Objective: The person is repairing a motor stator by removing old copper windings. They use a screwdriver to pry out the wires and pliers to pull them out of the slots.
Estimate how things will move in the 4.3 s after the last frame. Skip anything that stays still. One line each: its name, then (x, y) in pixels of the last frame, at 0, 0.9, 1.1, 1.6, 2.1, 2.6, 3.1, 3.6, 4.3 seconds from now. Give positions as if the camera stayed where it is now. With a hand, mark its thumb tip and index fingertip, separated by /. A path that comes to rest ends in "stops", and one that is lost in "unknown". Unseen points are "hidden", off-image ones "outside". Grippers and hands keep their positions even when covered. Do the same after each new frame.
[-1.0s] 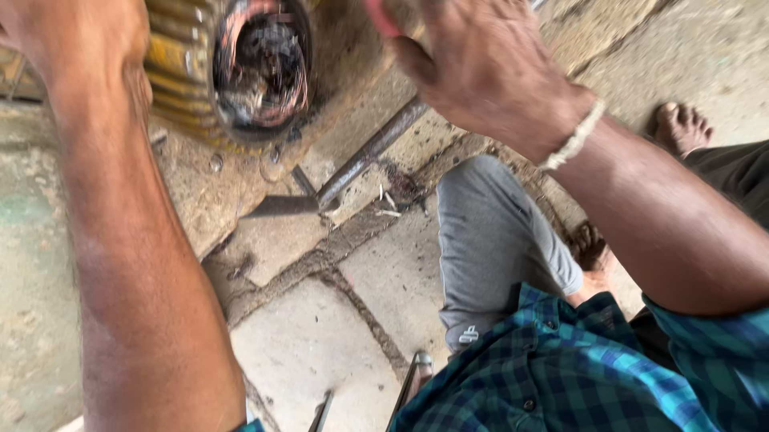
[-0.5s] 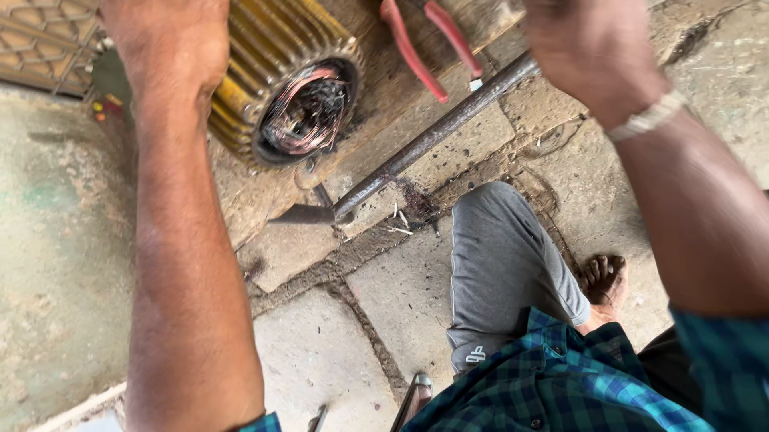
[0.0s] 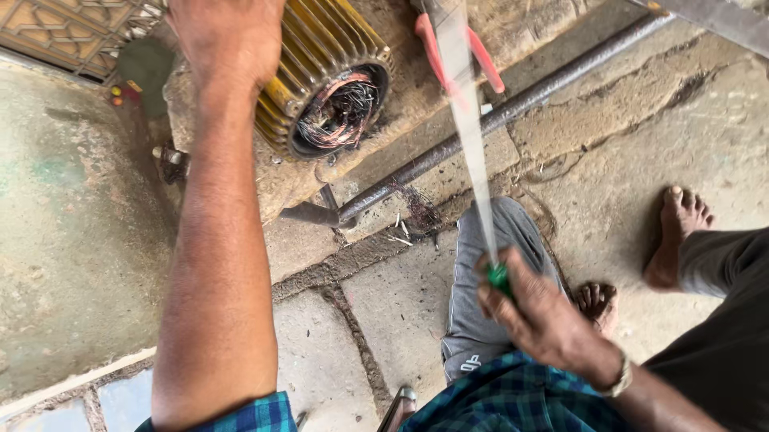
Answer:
yellow ribbed motor stator with copper windings: (315, 74) (322, 75) (322, 76) (321, 74) (309, 68) (309, 58) (309, 67) stops
long green-handled screwdriver: (479, 186) (399, 272) (386, 269) (383, 250) (425, 210) (424, 78) (425, 242) (396, 256) (396, 264)
right hand: (493, 263)/(474, 278) (425, 314)/(410, 343) (397, 320)/(388, 319) (390, 301)/(383, 273) (444, 244)/(440, 218) (437, 31)/(430, 25) (450, 304)/(443, 268) (411, 319)/(404, 291) (413, 330)/(404, 305)

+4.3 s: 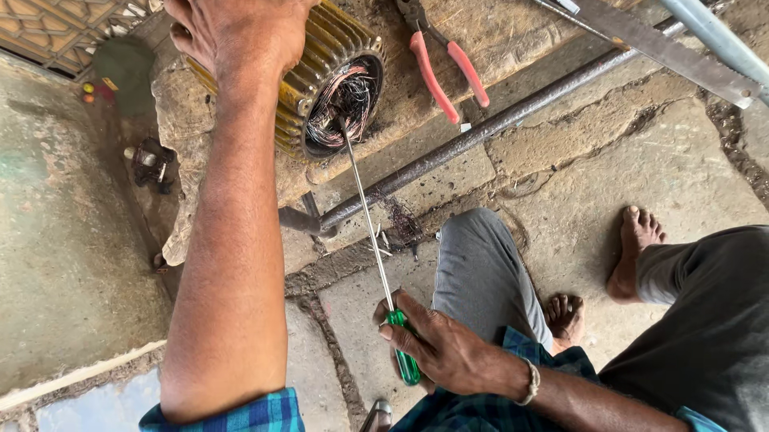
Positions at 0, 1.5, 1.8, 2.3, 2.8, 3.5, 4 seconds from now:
long green-handled screwdriver: (381, 266) (414, 114) (459, 99) (424, 156) (486, 46) (443, 18) (443, 18)
red-handled pliers: (439, 50) (439, 50) (439, 50) (439, 50) (439, 50) (465, 161) (399, 156)
right hand: (395, 333)/(385, 310) (455, 92)/(449, 80) (471, 72)/(468, 58) (458, 188)/(464, 192) (523, 94)/(535, 60) (471, 180)/(451, 178) (396, 214)/(396, 210)

